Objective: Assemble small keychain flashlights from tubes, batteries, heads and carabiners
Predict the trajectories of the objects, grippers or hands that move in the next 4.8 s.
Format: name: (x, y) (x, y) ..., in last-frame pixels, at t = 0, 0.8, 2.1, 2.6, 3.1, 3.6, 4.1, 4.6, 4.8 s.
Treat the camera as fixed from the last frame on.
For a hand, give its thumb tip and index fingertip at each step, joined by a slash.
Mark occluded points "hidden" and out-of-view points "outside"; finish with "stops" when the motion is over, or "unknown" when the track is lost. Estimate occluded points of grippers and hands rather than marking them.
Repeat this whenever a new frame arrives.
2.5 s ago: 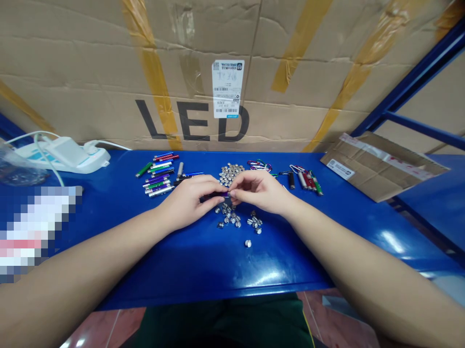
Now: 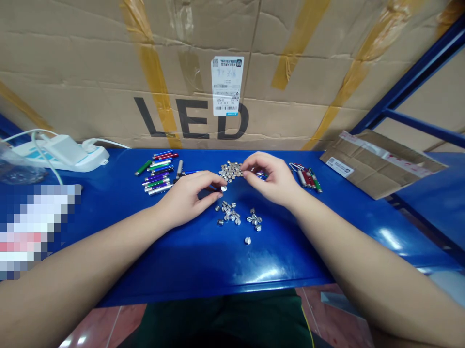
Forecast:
purple flashlight tube: (221, 188) (214, 182) (210, 186) (217, 192) (216, 193) (217, 189) (209, 185) (214, 186) (215, 188)
left hand: (220, 193)/(225, 188) (217, 187)/(220, 176) (214, 191)/(219, 183) (215, 197)/(221, 193) (216, 199)/(221, 194) (214, 196)/(222, 187) (212, 191)/(216, 187) (214, 192)/(218, 185) (214, 193)/(219, 184)
right hand: (246, 173)/(242, 173) (233, 190)/(221, 190) (296, 291)/(283, 297) (231, 195)/(230, 200) (224, 193)/(223, 199) (230, 185)/(231, 187) (237, 184)/(231, 184) (239, 186)/(238, 188) (240, 184)/(240, 184)

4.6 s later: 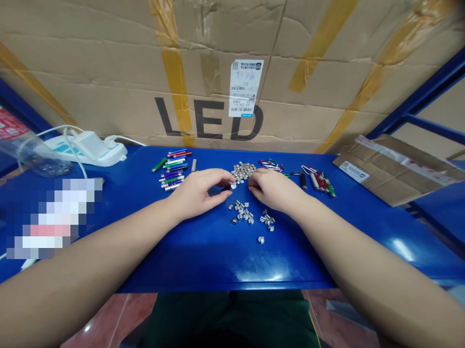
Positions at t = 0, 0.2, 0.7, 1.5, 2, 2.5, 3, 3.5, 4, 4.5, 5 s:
silver flashlight end cap: hidden hidden hidden hidden (246, 203) (245, 182) (242, 185) (242, 185) (242, 185) (242, 192) (242, 190)
left hand: (230, 191)/(235, 184) (230, 191)/(236, 183) (231, 192)/(235, 186) (234, 193)/(234, 192) (230, 188)/(235, 186) (232, 191)/(236, 184) (236, 192)/(241, 187) (239, 193)/(241, 188) (237, 190)/(240, 186) (238, 194)/(243, 191) (238, 192)/(242, 190)
right hand: (252, 186)/(251, 188) (253, 184)/(252, 184) (251, 181)/(250, 186) (238, 188)/(240, 190) (249, 200)/(244, 199) (246, 183)/(246, 182) (243, 188)/(241, 187) (241, 188)/(245, 187) (241, 187)/(244, 186) (239, 195)/(248, 201) (241, 193)/(250, 204)

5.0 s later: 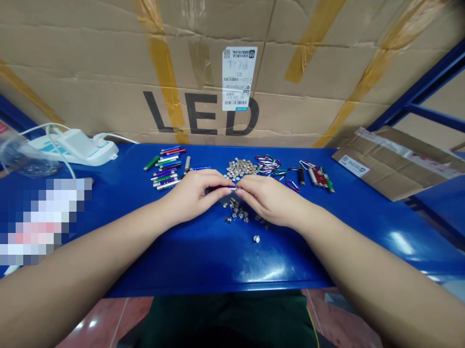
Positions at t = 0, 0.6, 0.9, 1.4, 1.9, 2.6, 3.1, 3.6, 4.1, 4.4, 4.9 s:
purple flashlight tube: (229, 188) (223, 181) (216, 177) (218, 182) (220, 195) (219, 185) (222, 187) (221, 183) (225, 185) (219, 182) (223, 185)
purple carabiner: (292, 185) (290, 184) (290, 183) (260, 185) (237, 194) (240, 185) (238, 185) (237, 183) (238, 185) (240, 188) (246, 185)
silver flashlight end cap: (235, 189) (230, 182) (223, 177) (222, 180) (226, 195) (226, 184) (230, 186) (228, 182) (231, 183) (226, 182) (235, 186)
left hand: (232, 191)/(236, 188) (225, 186)/(229, 181) (221, 181)/(224, 177) (233, 195)/(232, 184) (227, 194)/(231, 197) (223, 187)/(225, 184) (226, 189)/(228, 188) (224, 187)/(224, 191) (227, 193)/(223, 197) (221, 185)/(226, 181) (229, 190)/(233, 185)
right hand: (235, 191)/(244, 202) (280, 183)/(281, 179) (293, 188)/(289, 185) (249, 188)/(256, 181) (236, 196)/(243, 195) (245, 187)/(250, 194) (242, 187)/(245, 195) (241, 186)/(245, 195) (241, 190)/(245, 195) (243, 191)/(250, 193) (240, 192)/(241, 183)

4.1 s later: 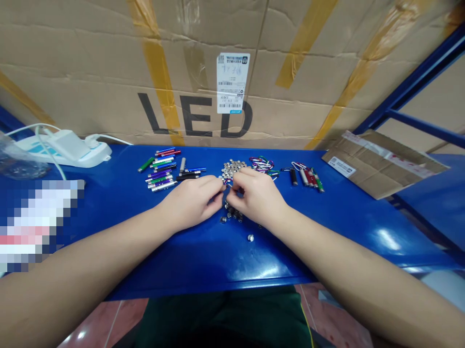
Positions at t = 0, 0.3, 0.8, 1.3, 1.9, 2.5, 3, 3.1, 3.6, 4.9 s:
purple flashlight tube: (219, 186) (214, 182) (221, 184) (217, 185) (289, 165) (284, 168) (282, 162) (282, 161) (290, 163) (290, 163)
silver flashlight tube: (163, 186) (163, 186) (163, 186) (163, 186) (163, 186) (163, 186) (163, 186) (163, 186) hidden (224, 181)
purple carabiner: (232, 186) (233, 188) (237, 186) (241, 189) (295, 159) (291, 165) (294, 164) (294, 165) hidden hidden
left hand: (222, 193)/(218, 198) (216, 186)/(221, 182) (224, 190)/(227, 185) (222, 185)/(223, 181) (220, 193)/(224, 187) (221, 196)/(224, 192) (221, 196)/(224, 191) (221, 196)/(224, 191) (186, 175)/(187, 173) (222, 185)/(219, 176)
right hand: (235, 190)/(239, 195) (238, 192)/(244, 193) (234, 193)/(235, 184) (245, 190)/(247, 189) (287, 156)/(292, 158) (286, 161)/(287, 161) (290, 170)/(286, 166) (293, 172)/(288, 169) (287, 161)/(288, 163) (241, 180)/(244, 179)

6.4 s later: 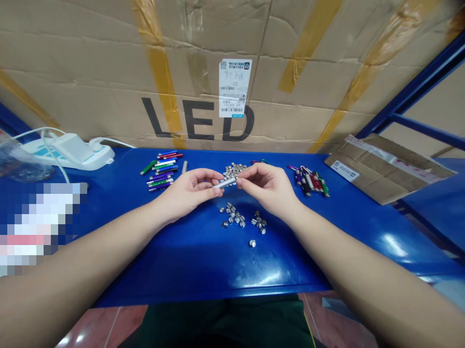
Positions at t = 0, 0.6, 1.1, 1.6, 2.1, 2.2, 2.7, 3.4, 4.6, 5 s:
silver flashlight tube: (225, 183) (224, 189) (222, 189) (222, 187) (226, 190) (226, 190) (217, 183) (215, 182) (219, 188) (226, 198)
left hand: (226, 191)/(223, 179) (223, 194)/(227, 187) (221, 192)/(225, 189) (222, 193)/(224, 188) (225, 197)/(227, 190) (225, 197)/(228, 190) (222, 194)/(218, 186) (219, 194)/(215, 186) (221, 201)/(219, 192) (222, 209)/(224, 202)
right hand: (235, 182)/(239, 180) (248, 176)/(245, 177) (251, 179)/(249, 175) (247, 181)/(246, 183) (234, 188)/(237, 188) (233, 188)/(235, 189) (258, 177)/(254, 178) (260, 190)/(252, 187) (306, 293)/(300, 298) (258, 231)/(257, 236)

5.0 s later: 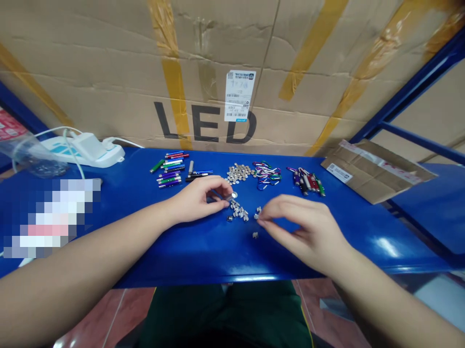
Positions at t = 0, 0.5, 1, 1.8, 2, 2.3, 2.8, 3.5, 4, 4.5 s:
silver flashlight tube: (231, 194) (229, 198) (229, 197) (224, 188) (225, 189) (227, 189) stops
silver flashlight end cap: (255, 235) (255, 235) (255, 235) (255, 235) (255, 235) (255, 235) (255, 235) (250, 233) (248, 190) (236, 189)
left hand: (229, 203)/(230, 198) (226, 204)/(231, 200) (227, 203)/(231, 199) (219, 199)/(224, 194) (221, 200)/(225, 194) (223, 200)/(226, 194) (227, 201)/(230, 196) (226, 197)/(233, 185) (233, 193)/(236, 188) (233, 193)/(233, 190)
right hand: (263, 220)/(262, 224) (240, 198)/(238, 203) (242, 202)/(234, 200) (247, 185)/(245, 186) (248, 190)/(247, 195) (241, 186)/(245, 191) (236, 192)/(234, 197) (256, 235)/(253, 238) (245, 189)/(251, 197) (237, 191)/(232, 185)

